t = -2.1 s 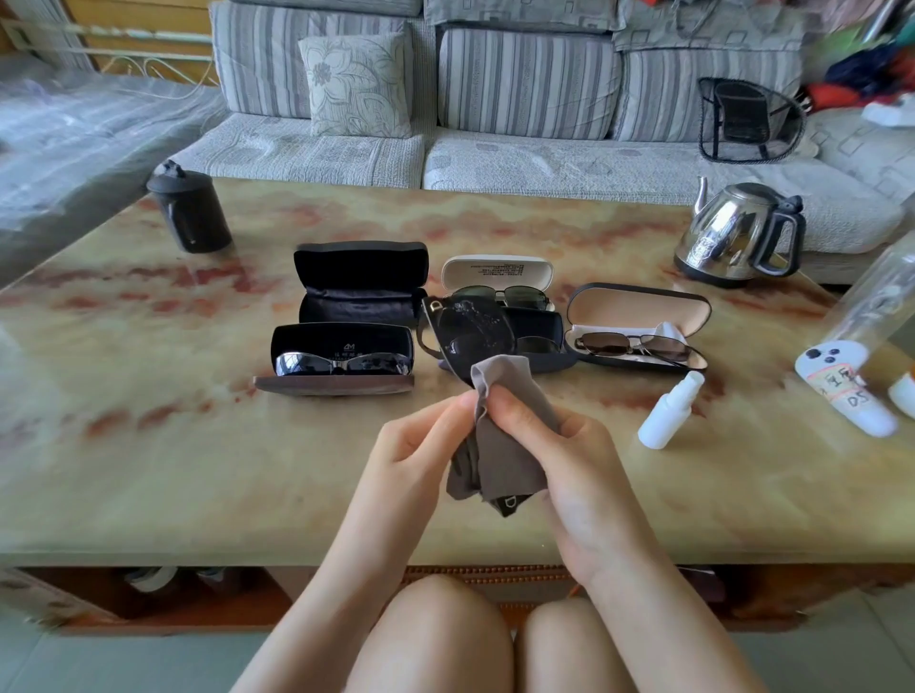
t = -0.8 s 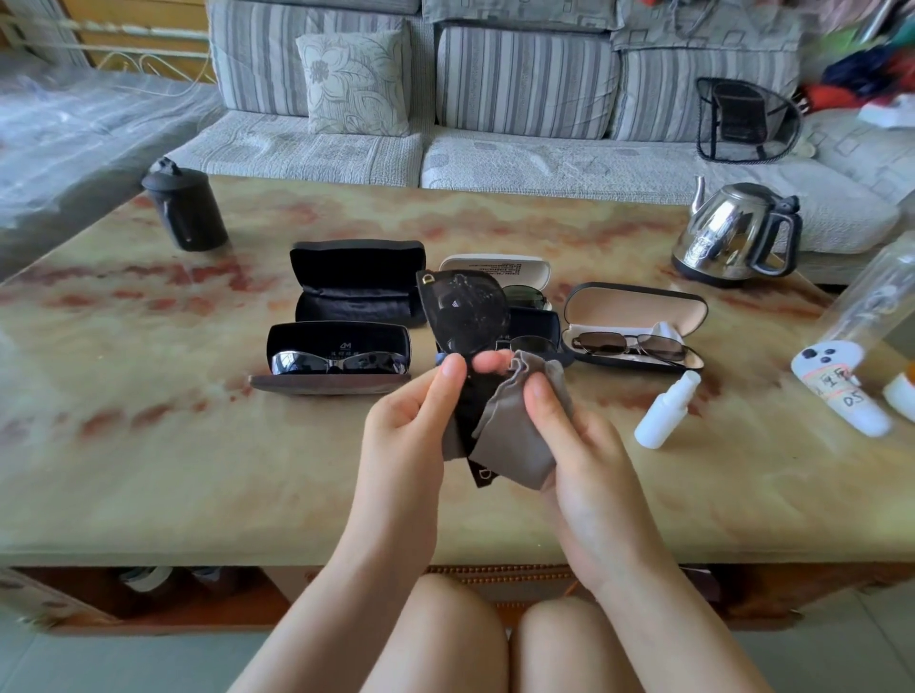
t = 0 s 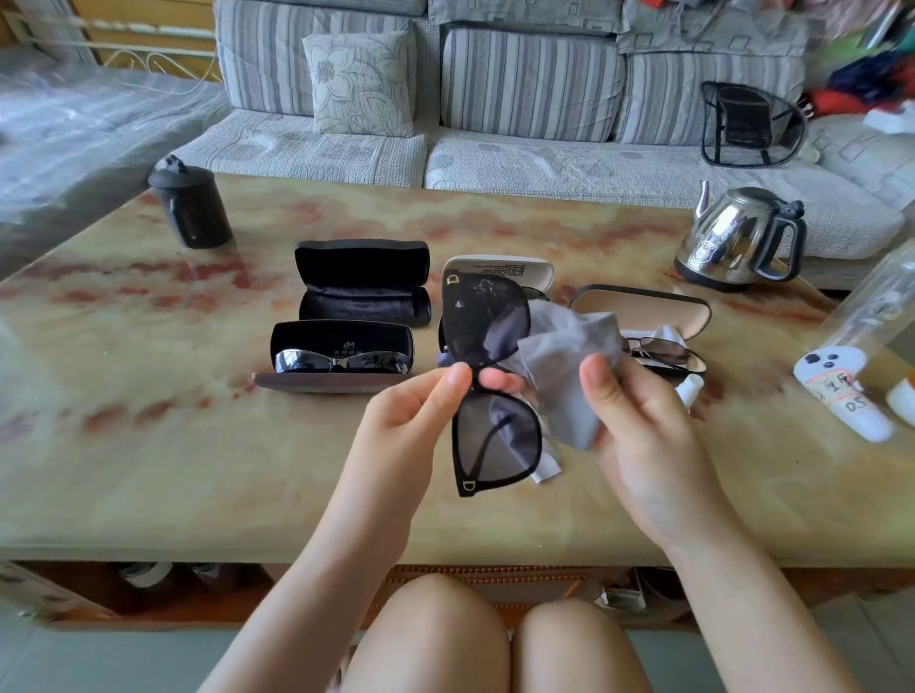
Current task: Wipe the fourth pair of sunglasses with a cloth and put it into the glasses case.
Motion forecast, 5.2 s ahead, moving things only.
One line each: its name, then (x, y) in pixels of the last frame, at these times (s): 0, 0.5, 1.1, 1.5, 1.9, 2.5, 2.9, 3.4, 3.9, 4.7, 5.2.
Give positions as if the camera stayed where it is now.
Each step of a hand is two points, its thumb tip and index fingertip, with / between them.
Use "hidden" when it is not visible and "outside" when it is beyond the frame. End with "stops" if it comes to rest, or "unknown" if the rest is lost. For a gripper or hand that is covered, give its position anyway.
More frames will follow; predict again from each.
black sunglasses with gold logo: (483, 381) (503, 419) (505, 419) (509, 419) (501, 413) (505, 414) (491, 408) (504, 419) (485, 408) stops
dark gray cleaning cloth: (568, 372) (527, 383) (534, 385) (563, 354) (534, 404) (552, 355) (537, 394) (553, 386) (524, 397) (576, 396) (559, 367)
left hand: (466, 372)/(509, 388) (496, 400)/(519, 429) (498, 415)/(526, 448) (492, 406)/(529, 439) (497, 399)/(516, 430) (492, 398)/(521, 432) (478, 393)/(499, 426) (491, 406)/(515, 450) (470, 397)/(491, 435) (477, 393)/(499, 447) (473, 385)/(487, 446)
right hand: (584, 350)/(531, 354) (506, 406)/(502, 384) (509, 388)/(499, 374) (565, 319)/(529, 358) (505, 403)/(506, 396) (562, 321)/(523, 340) (534, 383)/(496, 374) (542, 377)/(530, 369) (495, 405)/(496, 376) (562, 395)/(544, 391) (548, 333)/(542, 377)

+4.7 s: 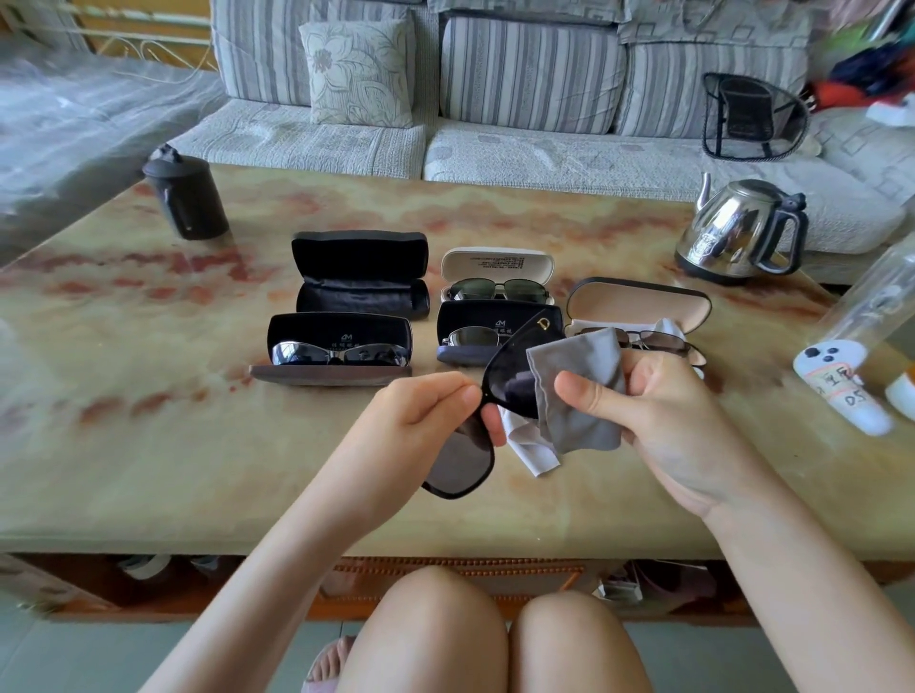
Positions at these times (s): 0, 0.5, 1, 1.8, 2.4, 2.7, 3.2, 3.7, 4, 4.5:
black sunglasses with gold logo: (488, 403) (488, 398) (487, 409) (494, 407) (483, 373) (487, 375) (477, 374) (458, 356) (455, 358) (445, 361)
dark gray cleaning cloth: hidden (557, 357) hidden hidden hidden (607, 374) (560, 400) (582, 413) (603, 415) (611, 452)
pale lavender cleaning cloth: (530, 444) (530, 444) (530, 444) (530, 444) (530, 444) (530, 444) (530, 444) (530, 444) (530, 444) (520, 415)
left hand: (475, 386)/(497, 439) (471, 378)/(485, 439) (492, 387)/(489, 434) (500, 383)/(489, 444) (480, 348)/(482, 404) (468, 353)/(484, 410) (457, 355)/(482, 405) (438, 335)/(474, 379) (437, 347)/(483, 372) (423, 354)/(470, 366)
right hand: (562, 388)/(543, 383) (548, 325)/(541, 369) (496, 407)/(503, 419) (568, 412)/(535, 403) (574, 340)/(542, 370) (565, 338)/(538, 368) (535, 371)/(508, 373) (574, 406)/(596, 444) (579, 416)/(605, 436) (508, 407)/(516, 422)

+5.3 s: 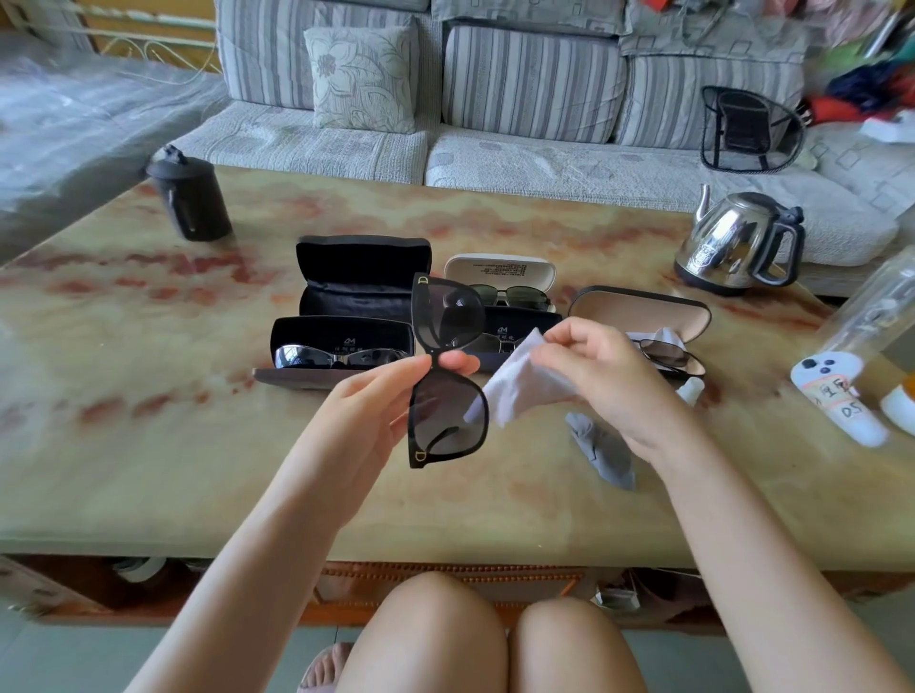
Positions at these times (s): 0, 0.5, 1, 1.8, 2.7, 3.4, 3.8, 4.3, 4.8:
black sunglasses with gold logo: (443, 364) (456, 368) (457, 367) (466, 371) (487, 387) (486, 389) (491, 386) (507, 381) (495, 384)
pale lavender cleaning cloth: (520, 383) (544, 398) (458, 418) (491, 425) (511, 431) (507, 441) (502, 444) (531, 431) (539, 442)
left hand: (422, 364)/(468, 370) (440, 369)/(480, 363) (447, 369)/(489, 371) (455, 375)/(493, 362) (492, 401)/(518, 396) (479, 400)/(508, 407) (501, 397)/(491, 400) (502, 380)/(530, 393) (485, 381)/(530, 380)
right hand: (528, 344)/(531, 358) (528, 363)/(533, 345) (444, 400)/(430, 371) (486, 400)/(522, 382) (504, 390)/(477, 401) (487, 428)/(475, 412) (488, 416)/(450, 418) (501, 417)/(484, 398) (498, 438)/(479, 415)

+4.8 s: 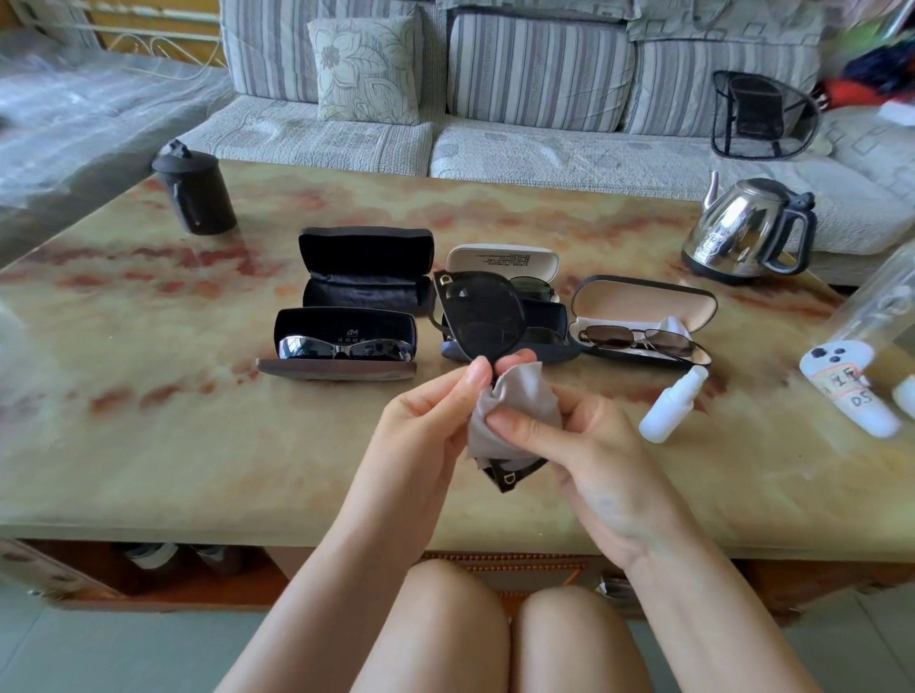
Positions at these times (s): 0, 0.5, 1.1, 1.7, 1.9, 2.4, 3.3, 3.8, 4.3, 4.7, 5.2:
black sunglasses with gold logo: (493, 372) (505, 374) (503, 378) (489, 364) (505, 372) (498, 376) (509, 379) (492, 367) (522, 382) (506, 381) (515, 387)
pale lavender cleaning cloth: (515, 416) (523, 439) (532, 421) (542, 452) (523, 457) (512, 441) (547, 400) (556, 439) (534, 451) (527, 441) (556, 418)
left hand: (483, 368)/(528, 367) (494, 371)/(532, 376) (493, 375)/(528, 385) (475, 354)/(517, 358) (496, 360)/(536, 376) (489, 366)/(522, 381) (498, 370)/(530, 376) (481, 362)/(522, 362) (510, 374)/(547, 389) (498, 379)/(535, 385) (512, 388)/(544, 384)
right hand: (495, 425)/(477, 403) (497, 449)/(489, 416) (524, 403)/(502, 392) (517, 445)/(500, 441) (493, 470)/(485, 443) (497, 430)/(477, 413) (540, 389)/(510, 394) (558, 430)/(525, 438) (521, 438)/(500, 415) (512, 431)/(493, 420) (544, 387)/(534, 381)

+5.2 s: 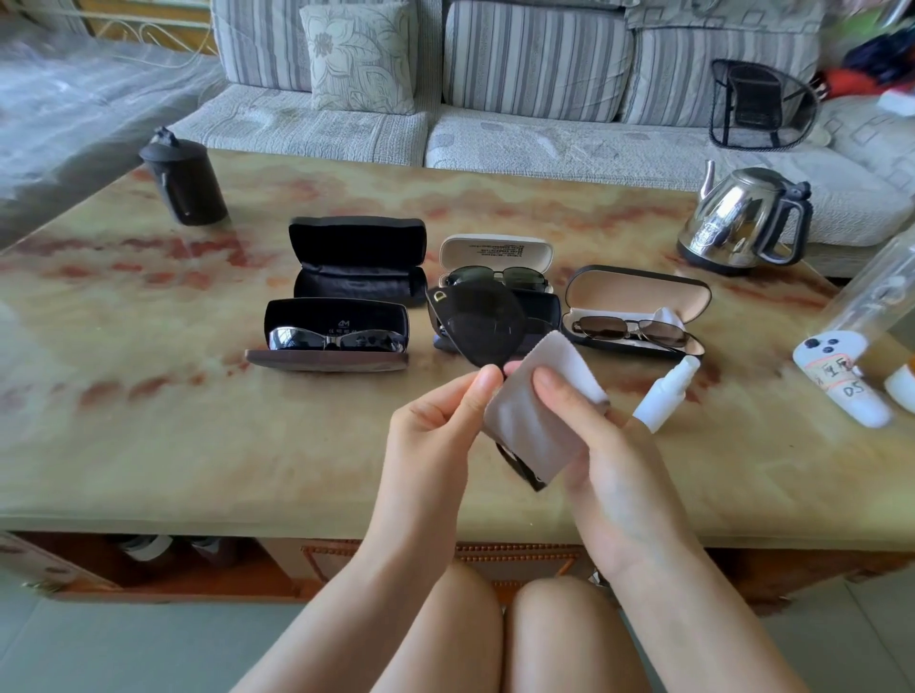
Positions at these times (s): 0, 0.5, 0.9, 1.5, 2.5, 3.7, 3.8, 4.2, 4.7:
black sunglasses with gold logo: (503, 376) (498, 378) (493, 377) (507, 380) (490, 371) (526, 410) (529, 410) (525, 410) (514, 396)
pale lavender cleaning cloth: (543, 407) (525, 419) (507, 469) (520, 442) (546, 448) (556, 395) (555, 395) (529, 400) (518, 399)
left hand: (499, 377)/(533, 373) (491, 378)/(525, 383) (479, 370)/(519, 380) (498, 377)/(536, 391) (473, 364)/(512, 377) (525, 393)/(541, 415) (511, 383)/(501, 373) (519, 391)/(530, 377) (498, 382)/(507, 386)
right hand: (532, 376)/(521, 370) (506, 400)/(491, 396) (484, 461)/(465, 430) (501, 420)/(488, 408) (538, 445)/(542, 445) (529, 331)/(570, 398) (538, 331)/(550, 381) (534, 331)/(529, 373) (518, 400)/(499, 384)

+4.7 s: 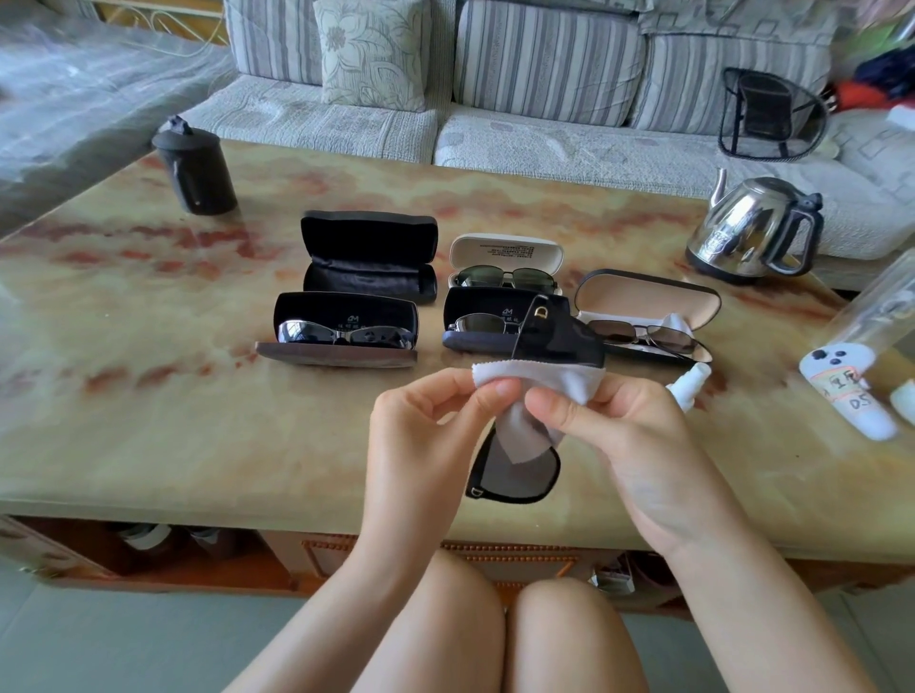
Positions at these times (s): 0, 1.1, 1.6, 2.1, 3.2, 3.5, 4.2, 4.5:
black sunglasses with gold logo: (530, 397) (544, 408) (531, 404) (542, 411) (535, 419) (526, 407) (533, 405) (525, 409)
pale lavender cleaning cloth: (535, 400) (564, 372) (550, 401) (590, 368) (603, 372) (572, 429) (611, 365) (579, 428)
left hand: (515, 383)/(525, 387) (538, 402)/(551, 401) (513, 406)/(547, 402) (533, 407)/(558, 432) (526, 400)/(557, 409) (520, 401)/(547, 393) (519, 392)/(547, 393) (514, 400)/(541, 406)
right hand: (535, 402)/(515, 385) (579, 374)/(540, 395) (544, 414)/(532, 395) (604, 360)/(580, 358) (613, 330)/(594, 397) (551, 417)/(534, 398) (601, 342)/(575, 376) (579, 417)/(551, 422)

